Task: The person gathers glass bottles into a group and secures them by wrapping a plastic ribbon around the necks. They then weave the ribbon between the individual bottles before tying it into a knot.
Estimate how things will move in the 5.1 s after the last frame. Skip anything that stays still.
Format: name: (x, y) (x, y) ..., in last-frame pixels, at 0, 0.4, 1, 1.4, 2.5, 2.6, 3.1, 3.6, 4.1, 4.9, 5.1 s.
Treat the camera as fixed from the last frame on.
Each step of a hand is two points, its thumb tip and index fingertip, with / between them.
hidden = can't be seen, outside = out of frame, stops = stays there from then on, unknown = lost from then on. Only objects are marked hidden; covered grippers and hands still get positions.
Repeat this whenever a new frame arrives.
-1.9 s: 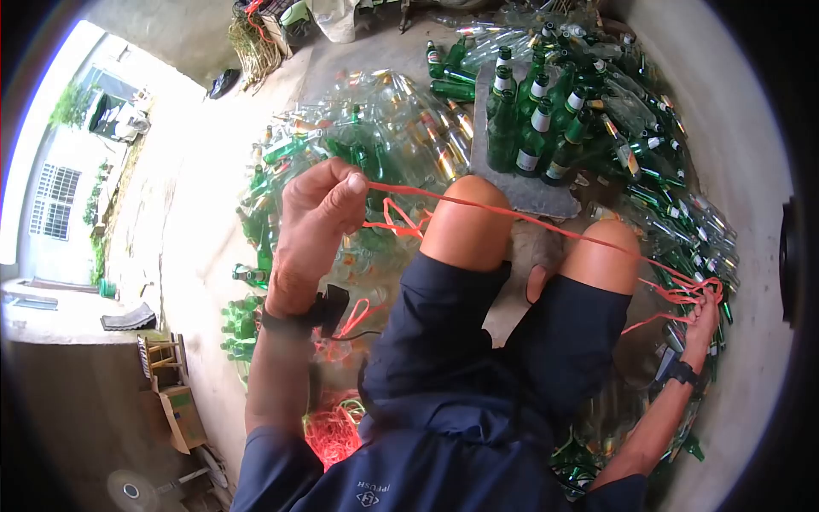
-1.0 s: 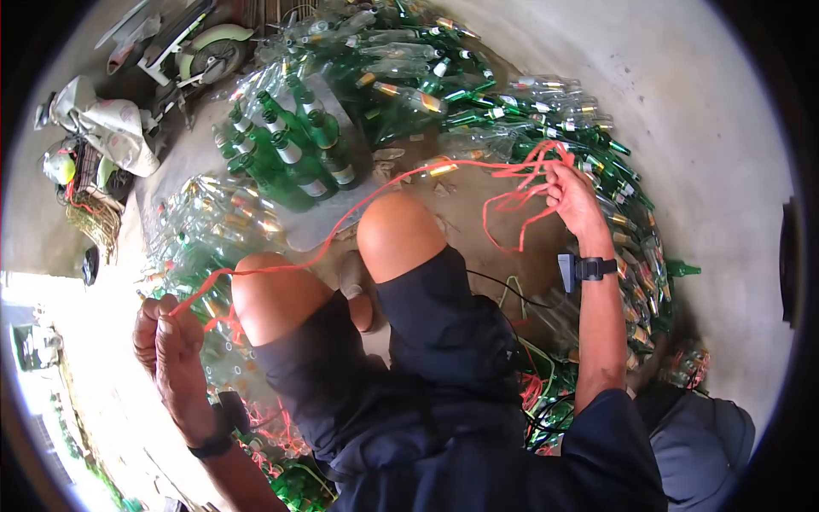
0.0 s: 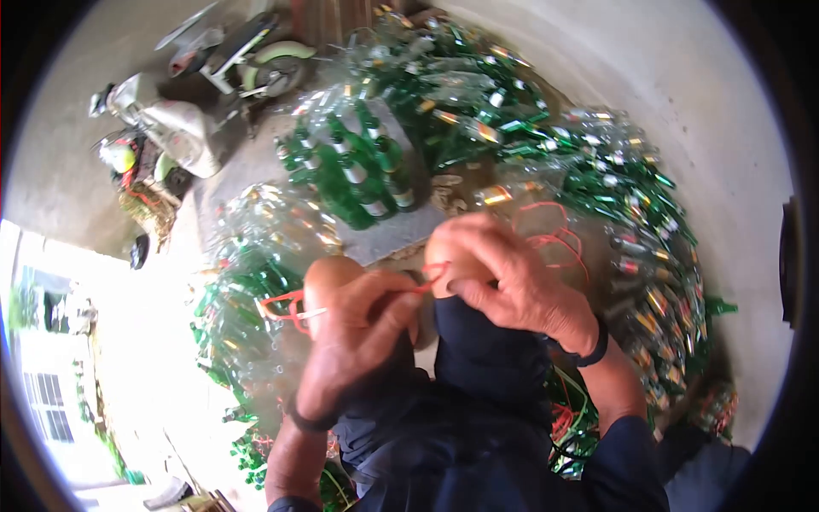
red plastic ribbon: (430, 282) (377, 244) (358, 224) (397, 250) (439, 317) (426, 340) (446, 376) (465, 370) (354, 409) (314, 419) (322, 427)
left hand: (419, 300)/(419, 294) (335, 296)/(333, 292) (263, 285)/(275, 296) (262, 294)/(271, 311) (383, 340)/(382, 347) (380, 346)/(381, 353) (404, 375)/(407, 377) (411, 381)/(410, 384) (259, 414)/(238, 355) (160, 385)/(155, 329) (166, 385)/(157, 328)
right hand: (458, 272)/(450, 235) (434, 225)/(434, 225) (557, 146)/(551, 143) (593, 195)/(587, 197) (484, 275)/(479, 264) (473, 328)/(477, 318) (483, 400)/(477, 377) (507, 397)/(510, 376) (627, 433)/(662, 384) (556, 489)/(562, 485) (559, 484)/(560, 486)

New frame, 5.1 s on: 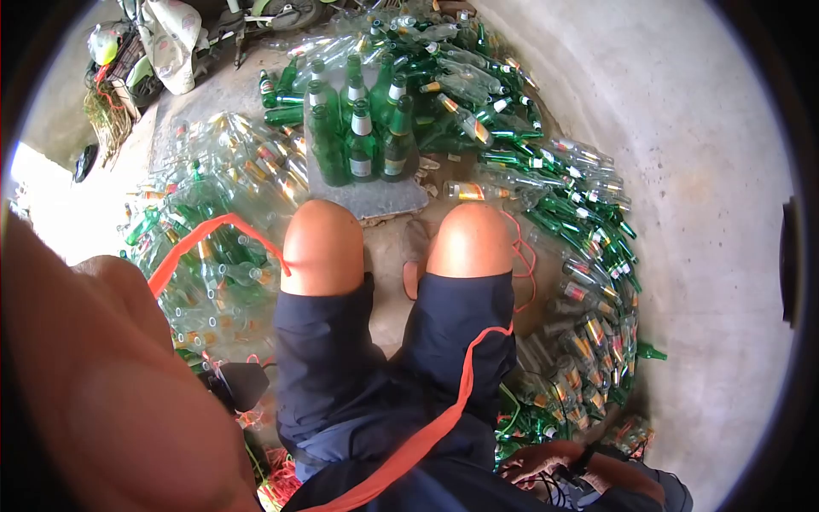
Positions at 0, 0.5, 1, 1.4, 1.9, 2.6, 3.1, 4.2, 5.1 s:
red plastic ribbon: (435, 429) (428, 417) (427, 411) (416, 354) (440, 387) (453, 377) (469, 382) (427, 422) (432, 427)
left hand: (120, 365)/(108, 239) (159, 330)/(139, 221) (172, 316)/(150, 207) (281, 349)/(274, 327) (343, 368)/(333, 352) (378, 379)/(373, 367) (411, 390)/(410, 372) (348, 453)/(358, 442) (367, 461)/(385, 437)
right hand: (502, 482)/(500, 483) (492, 481)/(491, 475) (485, 468)/(479, 471) (481, 478)/(482, 480) (488, 492)/(484, 481) (475, 483)/(472, 483) (475, 490)/(471, 490) (477, 500)/(474, 500) (473, 502)/(471, 501)

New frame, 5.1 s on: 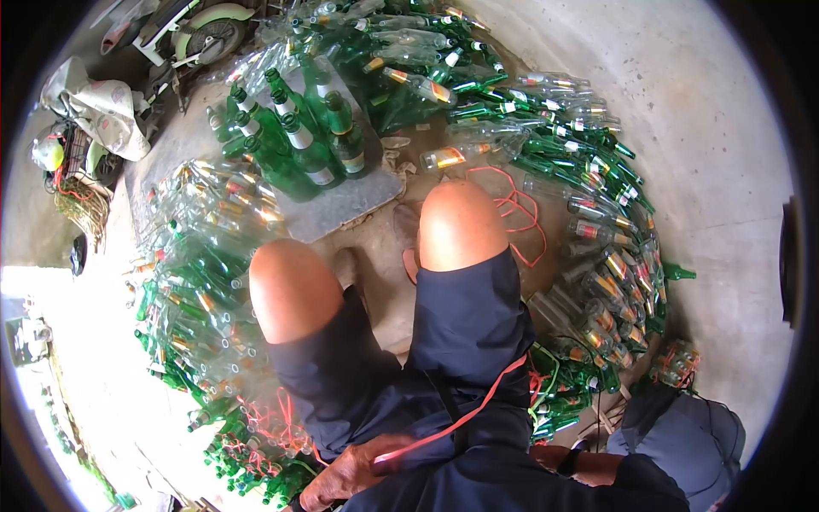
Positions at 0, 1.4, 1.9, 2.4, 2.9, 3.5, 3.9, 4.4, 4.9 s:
red plastic ribbon: (458, 424) (460, 393) (404, 286) (348, 223) (294, 162) (240, 35) (256, 69) (268, 95) (258, 166)
left hand: (401, 470)/(414, 444) (384, 397)/(383, 395) (333, 330)/(344, 346) (231, 290)/(256, 317) (148, 218)/(162, 206) (167, 145)/(174, 135) (212, 144)/(219, 140) (256, 171)/(263, 170) (260, 184)/(265, 185)
right hand: (525, 475)/(524, 473) (522, 368)/(528, 331) (507, 245)/(497, 270) (525, 159)/(513, 176) (512, 142)/(515, 159) (364, 29)/(366, 43) (333, 54)/(341, 65) (349, 96)/(353, 103) (359, 95)/(366, 101)

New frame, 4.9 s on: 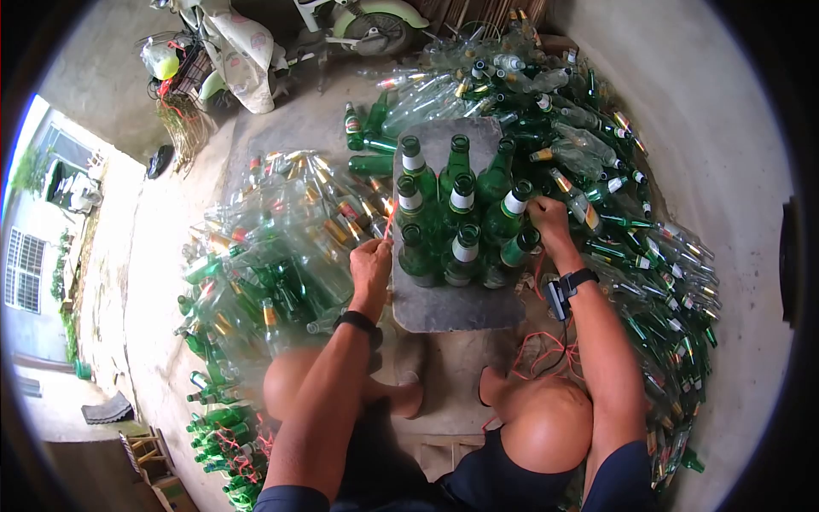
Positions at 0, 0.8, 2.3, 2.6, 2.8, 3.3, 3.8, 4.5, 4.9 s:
red plastic ribbon: (390, 220) (393, 254) (451, 292) (466, 294) (478, 295) (483, 296) (482, 296) (487, 294) (489, 296)
left hand: (384, 242)/(389, 242) (396, 271)/(400, 275) (480, 297)/(485, 299) (493, 294)/(500, 297) (507, 302)/(515, 308) (511, 300)/(517, 305) (513, 300)/(512, 298) (518, 296)/(517, 297) (513, 293)/(512, 301)
right hand: (527, 199)/(529, 207) (519, 225)/(514, 230) (531, 318)/(524, 335) (520, 336)/(516, 354) (513, 334)/(509, 354) (533, 306)/(521, 312) (538, 292)/(527, 300) (525, 277)/(520, 292) (518, 284)/(511, 290)

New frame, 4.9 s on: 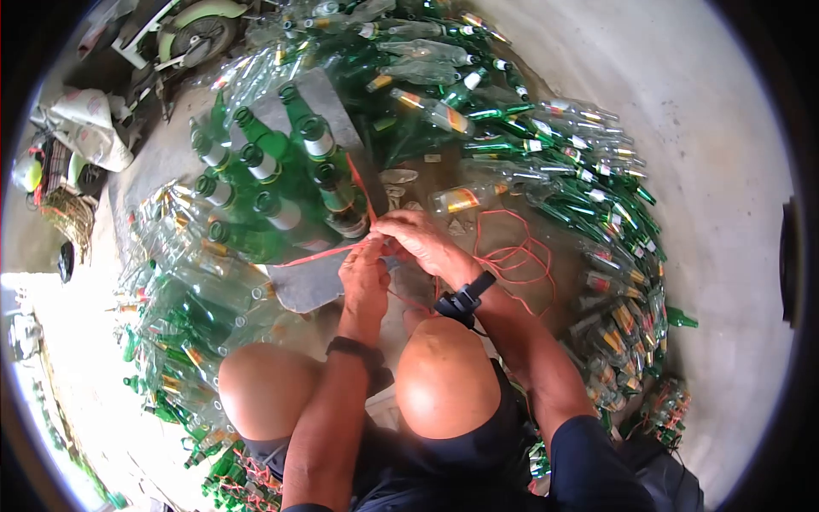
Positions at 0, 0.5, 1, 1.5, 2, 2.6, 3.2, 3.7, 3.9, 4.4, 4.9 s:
left hand: (377, 233)/(380, 242) (376, 234)/(374, 244) (373, 232)/(372, 246) (359, 237)/(362, 240) (358, 238)/(362, 239) (360, 237)/(359, 241) (359, 240)/(361, 246) (364, 236)/(373, 238) (368, 235)/(378, 238) (373, 234)/(384, 239) (374, 235)/(385, 246)
right hand: (376, 222)/(373, 231) (381, 224)/(377, 231) (389, 239)/(391, 245) (388, 213)/(384, 210) (392, 199)/(384, 198) (375, 174)/(367, 166) (379, 171)/(366, 175) (396, 211)/(389, 208) (398, 215)/(391, 212) (412, 220)/(408, 217) (371, 229)/(372, 232)

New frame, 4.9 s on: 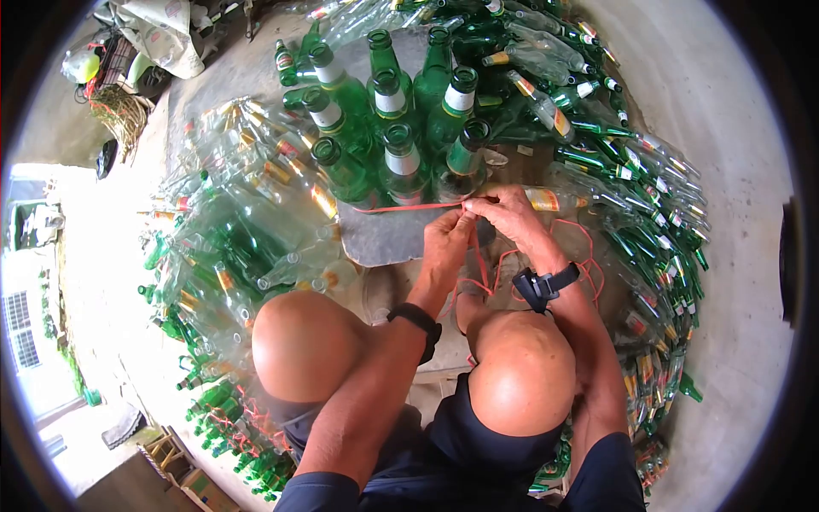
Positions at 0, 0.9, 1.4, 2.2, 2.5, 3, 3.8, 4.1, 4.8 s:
left hand: (471, 209)/(477, 224) (457, 215)/(465, 214) (464, 213)/(464, 209) (466, 206)/(466, 212) (462, 205)/(460, 218) (465, 202)/(458, 216) (469, 203)/(466, 211) stops

